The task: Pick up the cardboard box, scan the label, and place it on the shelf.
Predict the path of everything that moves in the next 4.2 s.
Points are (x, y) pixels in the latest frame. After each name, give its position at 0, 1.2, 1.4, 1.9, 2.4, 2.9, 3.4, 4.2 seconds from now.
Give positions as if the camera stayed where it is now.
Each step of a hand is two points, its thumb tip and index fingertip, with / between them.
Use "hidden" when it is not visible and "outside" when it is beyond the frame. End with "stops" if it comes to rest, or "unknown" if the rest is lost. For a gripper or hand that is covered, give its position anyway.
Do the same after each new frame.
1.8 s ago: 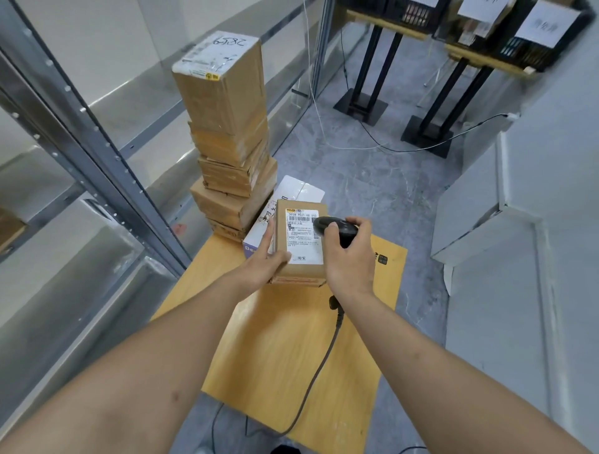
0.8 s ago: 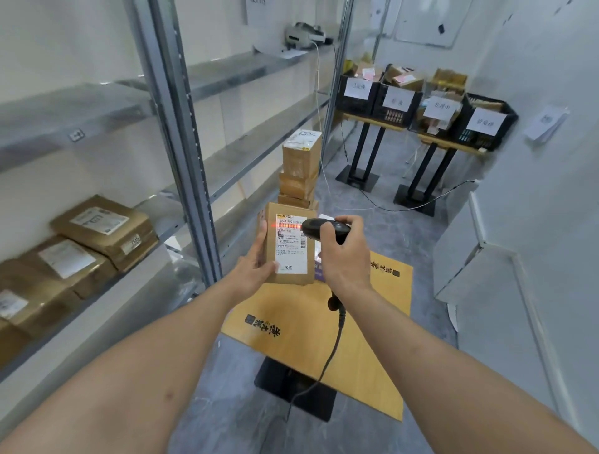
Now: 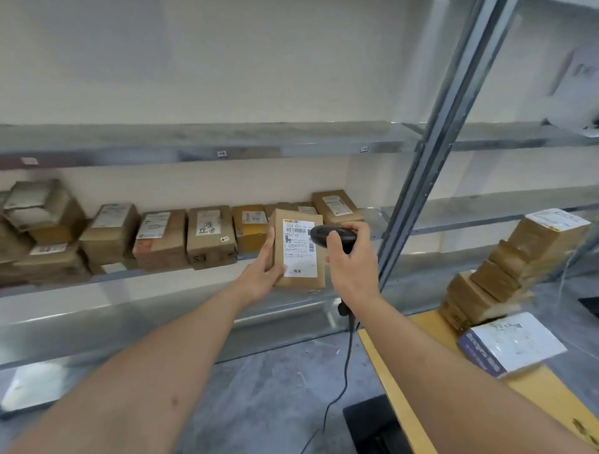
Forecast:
black corded barcode scanner: (334, 237) (172, 195) (178, 196) (181, 196) (185, 204) (256, 266) (445, 405) (546, 370)
brown cardboard box with red-printed tape: (299, 250) (152, 215) (151, 214) (149, 210) (146, 211) (146, 211) hidden hidden
left hand: (286, 264)/(272, 225) (130, 208)/(126, 193) (149, 209)/(147, 192) (168, 211)/(158, 197) (179, 218)/(184, 206) (250, 270)/(262, 255) (399, 372)/(401, 341) (496, 355)/(497, 344)
right hand: (333, 232)/(340, 227) (165, 192)/(177, 188) (173, 193)/(184, 189) (175, 193)/(186, 190) (181, 201)/(193, 199) (252, 257)/(268, 260) (446, 397)/(471, 404) (550, 365)/(566, 375)

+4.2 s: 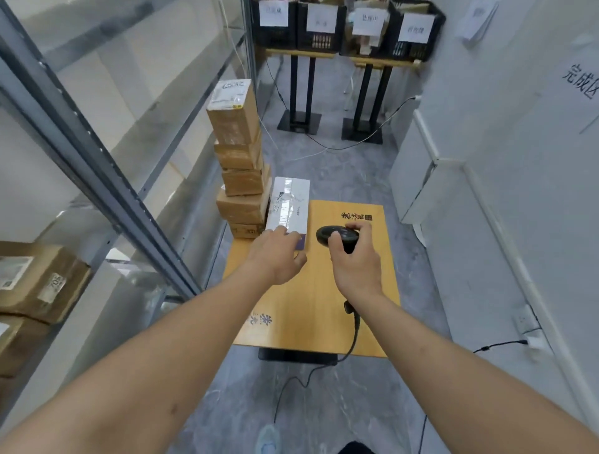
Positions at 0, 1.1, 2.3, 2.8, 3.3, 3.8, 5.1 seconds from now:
black corded barcode scanner: (338, 237) (333, 217) (322, 290) (317, 294) (317, 301) (292, 298) (52, 381)
white and purple cardboard box: (288, 209) (292, 204) (281, 299) (291, 311) (292, 313) (258, 316) outside
left hand: (305, 251)/(296, 239) (312, 231)/(284, 211) (311, 342)/(272, 306) (292, 333)/(271, 314) (293, 338)/(265, 318) (261, 350)/(225, 321) outside
right hand: (338, 232)/(347, 226) (331, 213)/(336, 213) (317, 285)/(326, 279) (314, 290)/(321, 284) (313, 298)/(320, 291) (286, 294)/(293, 286) (14, 408)/(44, 355)

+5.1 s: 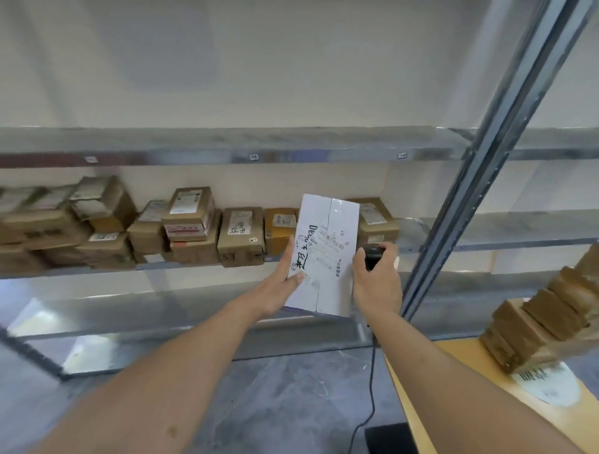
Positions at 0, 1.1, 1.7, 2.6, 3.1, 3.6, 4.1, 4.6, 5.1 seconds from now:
black corded barcode scanner: (373, 256) (263, 213) (265, 204) (259, 195) (260, 196) (346, 229) (590, 339) outside outside
white and purple cardboard box: (324, 255) (231, 224) (236, 213) (232, 209) stops
left hand: (304, 269)/(292, 233) (213, 225)/(206, 209) (238, 216)/(229, 206) (231, 210)/(231, 199) (246, 206)/(250, 196) (331, 228)/(336, 219) (506, 303)/(498, 283) outside/(587, 282) outside
right hand: (363, 248)/(379, 247) (255, 209)/(267, 212) (258, 200)/(267, 202) (251, 191)/(262, 191) (251, 190)/(266, 190) (339, 217)/(360, 222) (595, 319)/outside outside outside

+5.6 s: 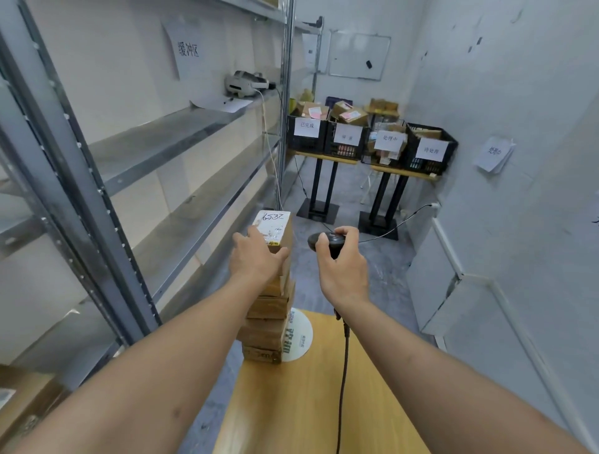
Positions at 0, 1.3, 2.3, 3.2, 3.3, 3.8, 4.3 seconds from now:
black corded barcode scanner: (328, 243) (276, 264) outside hidden hidden hidden hidden
small cardboard box marked 6532: (272, 232) (238, 263) outside hidden hidden hidden hidden
left hand: (287, 246)/(252, 230) (230, 285)/(218, 244) outside unknown
right hand: (324, 233)/(334, 234) (277, 255)/(284, 248) outside unknown

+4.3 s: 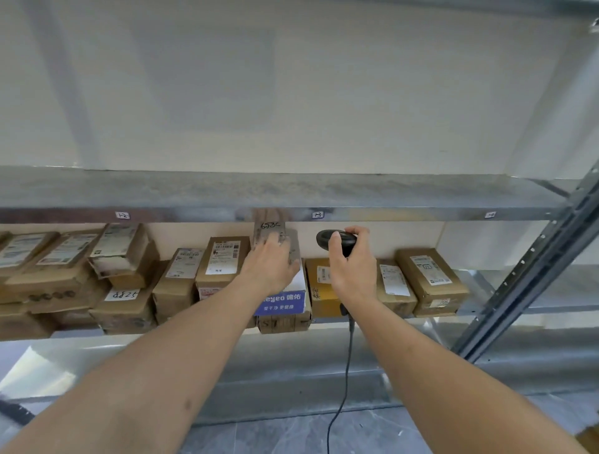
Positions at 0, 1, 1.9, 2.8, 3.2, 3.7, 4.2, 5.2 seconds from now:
black corded barcode scanner: (337, 241) outside outside outside outside outside outside outside
small flat cardboard box with white label: outside outside outside outside outside outside outside (515, 292)
left hand: (298, 260)/(286, 241) outside/(598, 355) outside outside outside outside outside (587, 337)/(547, 307)
right hand: (337, 233)/(345, 231) outside outside outside outside outside outside outside

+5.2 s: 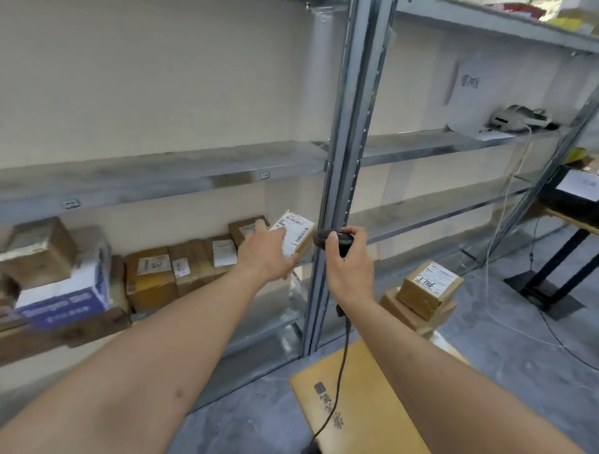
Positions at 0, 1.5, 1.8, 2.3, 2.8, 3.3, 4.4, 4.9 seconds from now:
black corded barcode scanner: (334, 242) (176, 241) (180, 236) (194, 238) (291, 270) (456, 313) (469, 291) (448, 286)
small flat cardboard box with white label: (291, 235) (140, 266) (137, 263) (144, 260) (144, 260) (144, 260) hidden hidden
small cardboard box marked 7186: (430, 288) (430, 288) (430, 288) (430, 288) (430, 288) (430, 288) (433, 277) (413, 280)
left hand: (300, 254)/(282, 240) (152, 253)/(134, 249) (154, 250)/(143, 248) (171, 249)/(166, 238) (250, 267)/(252, 249) (413, 308)/(409, 271) (445, 302)/(437, 274) (427, 295)/(414, 278)
right hand: (334, 232)/(341, 233) (173, 237)/(181, 238) (177, 231)/(184, 233) (191, 230)/(201, 230) (291, 260)/(305, 262) (461, 304)/(470, 306) (472, 284)/(479, 290) (449, 279)/(456, 283)

